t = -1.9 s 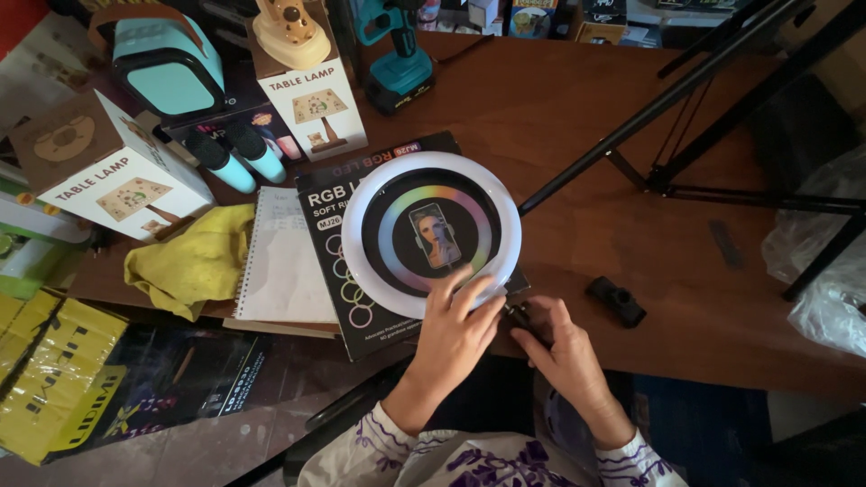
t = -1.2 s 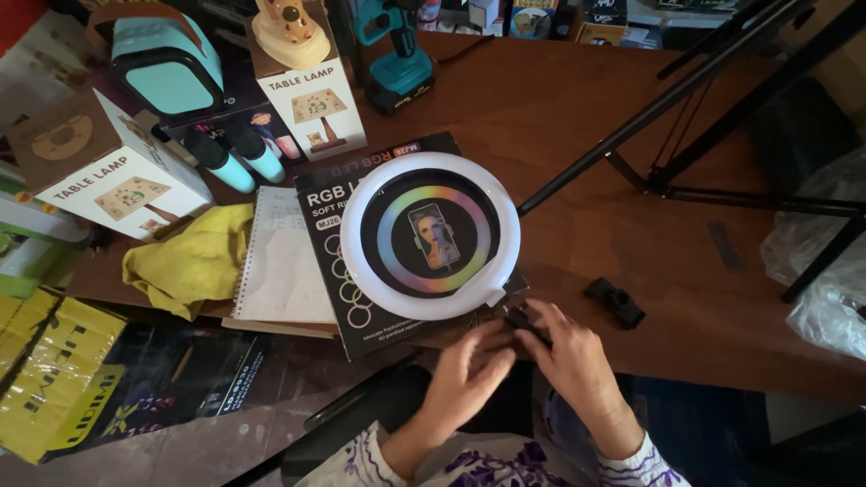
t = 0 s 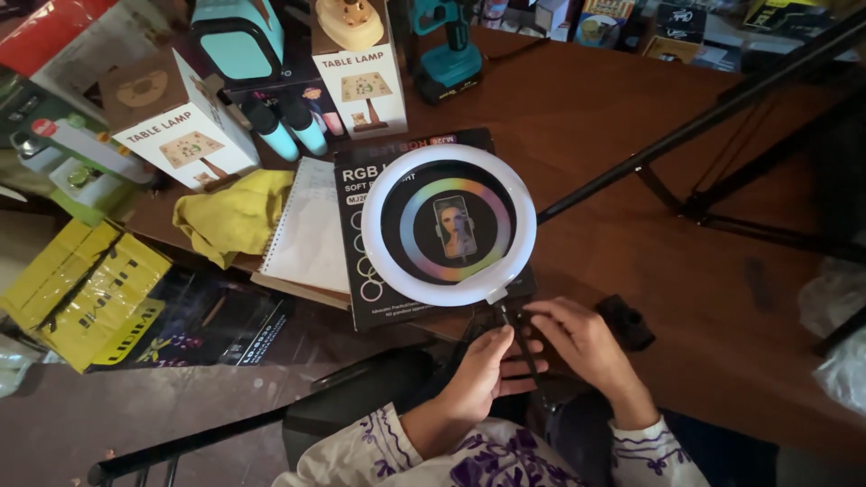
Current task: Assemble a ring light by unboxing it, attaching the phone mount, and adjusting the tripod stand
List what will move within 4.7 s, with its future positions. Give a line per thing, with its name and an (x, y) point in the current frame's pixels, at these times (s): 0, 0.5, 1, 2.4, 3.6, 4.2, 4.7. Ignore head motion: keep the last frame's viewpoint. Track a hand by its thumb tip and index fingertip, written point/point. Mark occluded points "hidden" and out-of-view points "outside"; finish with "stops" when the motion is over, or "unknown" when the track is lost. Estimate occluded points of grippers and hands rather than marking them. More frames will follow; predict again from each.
right hand: (538, 319)/(526, 308) (527, 320)/(525, 308) (519, 310)/(535, 328) (525, 319)/(519, 316) (519, 305)/(535, 335) (542, 317)/(517, 301) (523, 314)/(537, 324)

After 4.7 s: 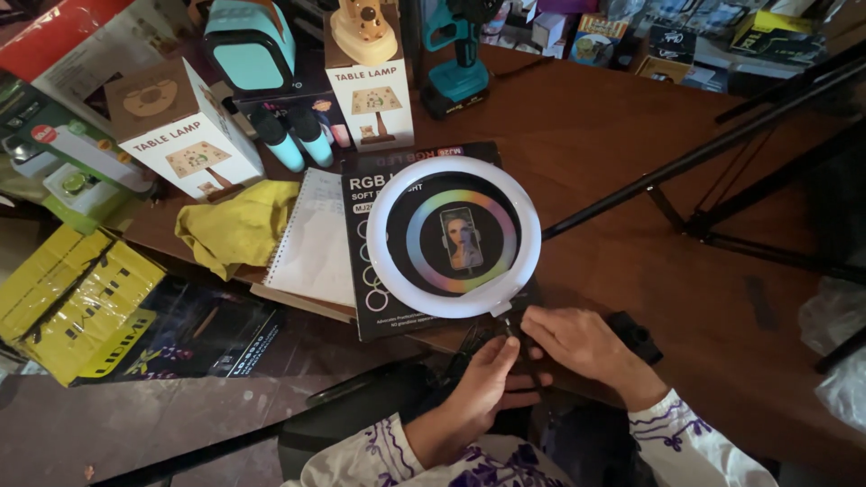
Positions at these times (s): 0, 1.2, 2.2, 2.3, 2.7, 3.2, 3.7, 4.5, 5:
left hand: (516, 334)/(528, 345) (517, 332)/(531, 348) (513, 334)/(532, 341) (512, 334)/(531, 342) (515, 335)/(528, 347) (516, 333)/(531, 343) (517, 333)/(534, 349) (507, 371)/(523, 362) (517, 337)/(536, 327)
right hand: (527, 326)/(541, 336) (549, 330)/(527, 314) (538, 332)/(520, 319) (540, 333)/(520, 322) (529, 336)/(523, 326) (525, 331)/(533, 342) (521, 326)/(538, 345) (518, 347)/(522, 340) (523, 371)/(527, 385)

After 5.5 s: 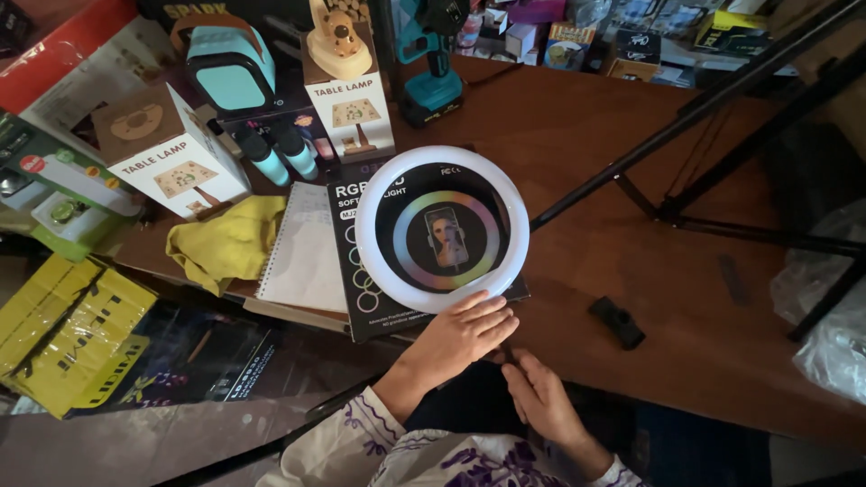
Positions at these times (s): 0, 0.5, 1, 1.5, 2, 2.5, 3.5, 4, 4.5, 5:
white ring light with black mounting stem: (442, 230) (422, 210) (474, 117) (500, 54) (534, 50) (553, 47) (566, 66) (601, 67) (568, 56) (520, 3)
left hand: (493, 337)/(516, 320) (456, 341)/(434, 340) (474, 311)/(493, 273) (548, 260)/(565, 260) (570, 269)/(579, 284) (575, 300)/(592, 281) (528, 247)/(544, 226) (532, 249)/(552, 227) (532, 237)/(541, 212) (508, 203)/(520, 174)
right hand: (505, 368)/(496, 363) (502, 366)/(488, 358) (534, 353)/(510, 341) (549, 326)/(527, 309) (556, 320)/(542, 333) (563, 322)/(538, 309) (559, 308)/(551, 316) (573, 310)/(528, 308) (568, 294)/(519, 295) (554, 344)/(530, 325)

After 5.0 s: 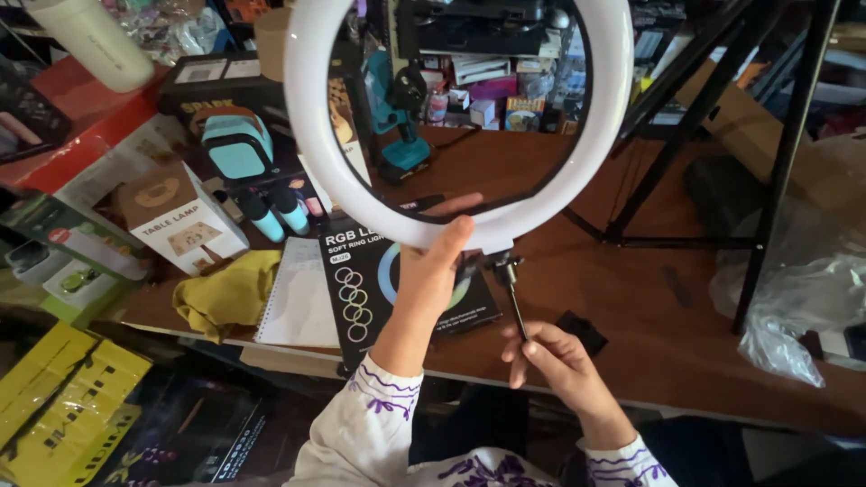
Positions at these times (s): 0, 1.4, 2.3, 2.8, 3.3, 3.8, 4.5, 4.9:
white ring light with black mounting stem: (460, 84) (484, 90) (477, 95) (427, 93) (412, 95) (364, 101) (381, 170) (417, 199)
black phone clamp: (583, 333) (561, 334) (555, 357) (565, 356) (575, 361) (569, 352) (557, 348) (545, 354)
left hand: (467, 220)/(476, 201) (541, 277)/(532, 250) (536, 280)/(543, 259) (523, 270)/(527, 244) (516, 270)/(521, 245) (473, 253)/(477, 234) (447, 250)/(445, 254) (463, 268)/(455, 269)
right hand: (526, 345)/(505, 333) (559, 350)/(577, 329) (564, 363)/(569, 341) (560, 367)/(581, 340) (550, 367)/(584, 350) (567, 366)/(590, 347) (561, 360)/(567, 338) (544, 365)/(552, 346)

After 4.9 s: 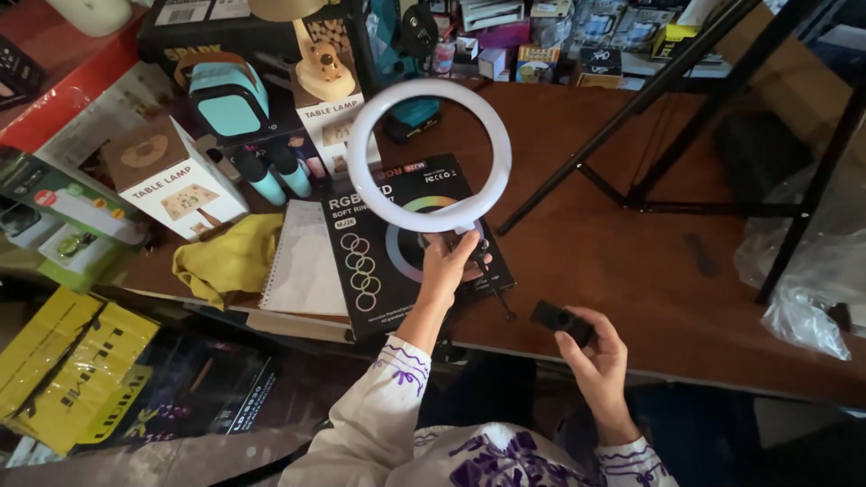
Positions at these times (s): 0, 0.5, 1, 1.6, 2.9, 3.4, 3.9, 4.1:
white ring light with black mounting stem: (429, 156) (439, 182) stops
black phone clamp: (562, 323) (557, 323) (559, 324) (562, 323) (528, 323) stops
left hand: (476, 232)/(468, 233) (474, 230)/(477, 246) (480, 235)/(474, 243) (472, 232)/(449, 251) (513, 330)/(523, 315) (508, 322)/(522, 317) stops
right hand: (560, 335)/(570, 315) (555, 335)/(563, 314) (559, 337)/(565, 314) (562, 337)/(569, 314) (527, 336)/(548, 305) (531, 349)/(550, 293) (528, 344)/(540, 308) (532, 343)/(532, 311)

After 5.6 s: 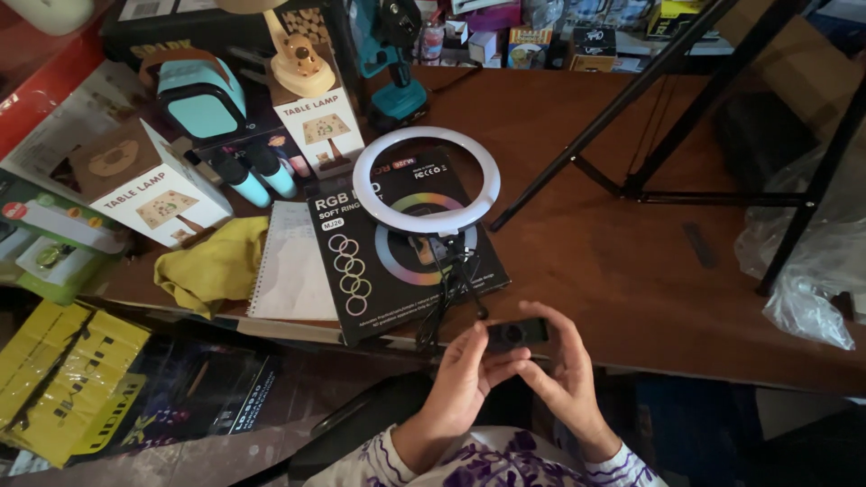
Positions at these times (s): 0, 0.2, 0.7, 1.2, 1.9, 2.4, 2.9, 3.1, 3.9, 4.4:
black phone clamp: (516, 334) (526, 346) (525, 340) (506, 332) (498, 334) (512, 329) (512, 321) (514, 322) (497, 329) (491, 334)
left hand: (478, 328)/(507, 326) (491, 333)/(515, 334) (462, 342)/(460, 325) (469, 307)/(477, 281) (477, 306)/(481, 295) (482, 308)/(490, 306) (476, 333)/(490, 298) (472, 330)/(482, 297) (469, 334)/(481, 298) (466, 339)/(483, 299)
right hand: (520, 360)/(532, 309) (522, 361)/(530, 329) (505, 352)/(528, 323) (489, 340)/(512, 313) (484, 331)/(500, 315) (493, 321)/(514, 304) (499, 313)/(516, 317) (499, 313)/(519, 323) (492, 347)/(516, 300) (496, 338)/(498, 325)

